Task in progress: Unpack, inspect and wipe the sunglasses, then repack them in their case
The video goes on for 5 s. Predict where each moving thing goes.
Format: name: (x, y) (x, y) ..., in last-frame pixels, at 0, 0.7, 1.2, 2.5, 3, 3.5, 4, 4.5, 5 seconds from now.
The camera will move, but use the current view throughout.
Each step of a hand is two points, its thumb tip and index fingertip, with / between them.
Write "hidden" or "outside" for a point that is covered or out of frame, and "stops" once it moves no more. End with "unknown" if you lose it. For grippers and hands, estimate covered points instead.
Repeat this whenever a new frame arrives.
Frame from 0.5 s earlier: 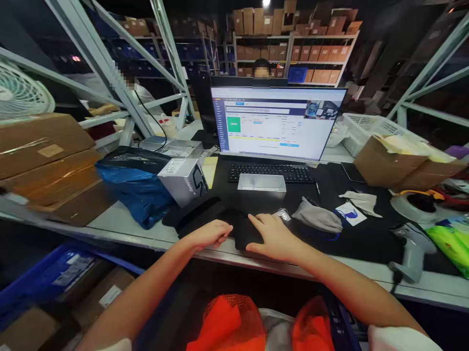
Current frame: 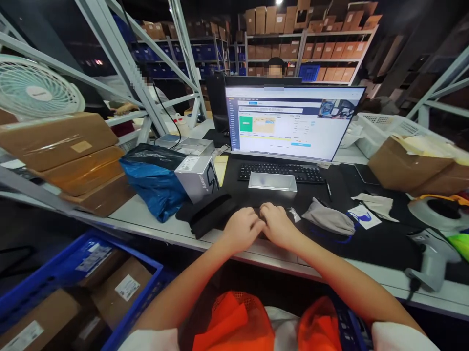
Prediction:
black zippered glasses case: (258, 220) (271, 219) (269, 220) (273, 221) (273, 218) (275, 217) (274, 213) (278, 216) (279, 215)
small clear plastic packet: (294, 214) (294, 215) (295, 216) (276, 217) (272, 214) (282, 204) (267, 224) (273, 218) (273, 218)
grey drawstring pouch with sunglasses: (329, 218) (329, 218) (329, 218) (329, 218) (329, 218) (329, 218) (329, 218) (329, 216) (329, 200)
left hand: (263, 220)/(258, 229) (262, 227)/(255, 232) (255, 224)/(256, 221) (275, 227)/(267, 211) (272, 215)/(275, 213) (268, 215)/(269, 208) (276, 231)/(269, 212) (270, 237)/(269, 227) (270, 226)/(270, 215)
right hand: (261, 219)/(260, 217) (292, 209)/(296, 222) (299, 205)/(296, 203) (285, 218)/(281, 217) (280, 215)/(275, 215) (285, 204)/(283, 206) (274, 222)/(273, 224) (342, 232)/(342, 213) (351, 212)/(350, 207)

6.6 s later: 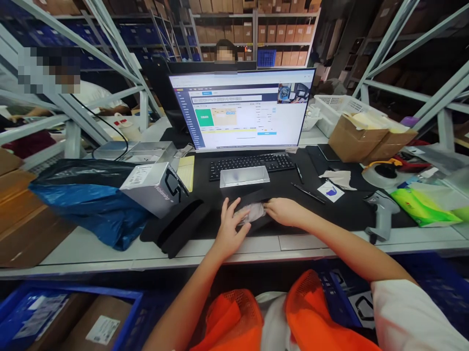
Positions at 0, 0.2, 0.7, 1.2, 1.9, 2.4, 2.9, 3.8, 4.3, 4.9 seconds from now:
black zippered glasses case: (252, 212) (252, 209) (254, 215) (253, 218) (262, 213) (259, 210) (264, 213) (254, 211) (261, 210) (271, 189)
grey drawstring pouch with sunglasses: (251, 213) (252, 211) (254, 217) (246, 213) (261, 207) hidden hidden hidden hidden hidden
left hand: (247, 223)/(250, 211) (239, 215)/(244, 213) (245, 226)/(237, 230) (247, 229)/(247, 222) (261, 228)/(258, 209) (248, 224)/(250, 196) (255, 222)/(258, 198) (249, 205)/(248, 211) (256, 200)/(255, 209) (237, 184)/(234, 201)
right hand: (263, 213)/(261, 211) (273, 198)/(268, 196) (282, 198)/(273, 199) (255, 213)/(242, 213) (284, 210)/(273, 202) (276, 211)/(279, 214) (258, 201)/(268, 209) (260, 214)/(261, 211) (269, 208)/(270, 208) (297, 184)/(300, 187)

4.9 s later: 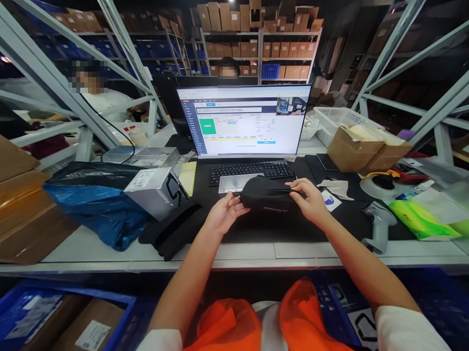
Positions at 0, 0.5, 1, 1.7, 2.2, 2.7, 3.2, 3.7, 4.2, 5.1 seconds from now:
black zippered glasses case: (267, 196) (253, 183) (242, 168) (243, 175) (244, 181) (244, 182) (249, 187) (245, 185) (237, 189) (271, 204)
silver inner box tray: (239, 183) (239, 183) (239, 183) (239, 183) (244, 187) (243, 189) (246, 196) (244, 198) (232, 201) (267, 216)
silver box sleeve with sunglasses print: (155, 192) (155, 192) (155, 192) (155, 192) (155, 192) (155, 192) (155, 192) (155, 192) (157, 187) (219, 179)
left hand: (235, 190)/(231, 206) (245, 183)/(239, 167) (223, 161)/(222, 163) (233, 170)/(232, 164) (220, 185)/(222, 179) (227, 178)/(228, 175) (239, 177)/(239, 169) (238, 188)/(241, 182) (171, 191)/(143, 175) (195, 173)/(197, 172)
right hand: (292, 192)/(295, 195) (271, 172)/(272, 175) unknown

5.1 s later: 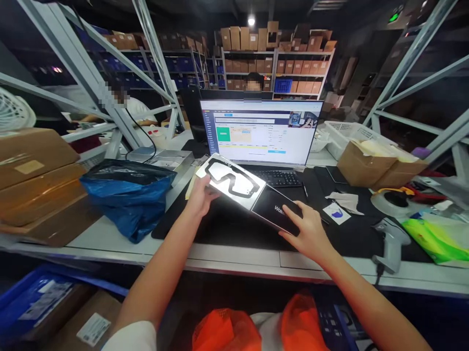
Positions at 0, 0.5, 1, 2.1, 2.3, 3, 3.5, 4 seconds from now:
silver box sleeve with sunglasses print: (231, 182) (250, 196) (271, 195) (265, 191) (265, 192) (262, 194) (259, 205) (256, 206)
grey barcode scanner: (392, 242) (392, 242) (392, 242) (387, 239) (414, 250) (318, 226) (314, 226) (313, 226)
left hand: (211, 175)/(212, 174) (232, 191)/(228, 196) (249, 190)/(245, 190) (256, 206)/(247, 178) (255, 204)/(247, 178) (252, 198)/(251, 180) (246, 217)/(252, 192) (247, 212)/(250, 193)
right hand: (282, 229)/(282, 207) (286, 222)/(297, 197) (295, 203)/(299, 194) (376, 239)/(396, 249) (398, 238)/(404, 245) (309, 233)/(313, 240) (315, 219)/(322, 233) (336, 189)/(337, 184)

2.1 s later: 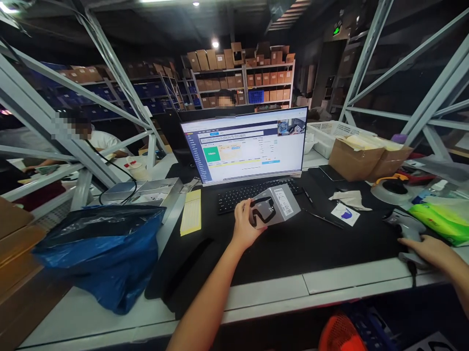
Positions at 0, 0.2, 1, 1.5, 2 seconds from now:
silver box sleeve with sunglasses print: (271, 208) (272, 210) (270, 213) (269, 225) (264, 227)
grey barcode scanner: (409, 234) (446, 244) (349, 243) (333, 237) (333, 237)
left hand: (265, 227)/(250, 198) (263, 225)/(250, 198) (259, 220)/(255, 200) (258, 244)/(258, 213) (258, 237)/(255, 214)
right hand: (395, 235)/(419, 242) (422, 232)/(429, 238) (335, 250)/(341, 257) (330, 227)/(341, 241) (339, 189)/(338, 184)

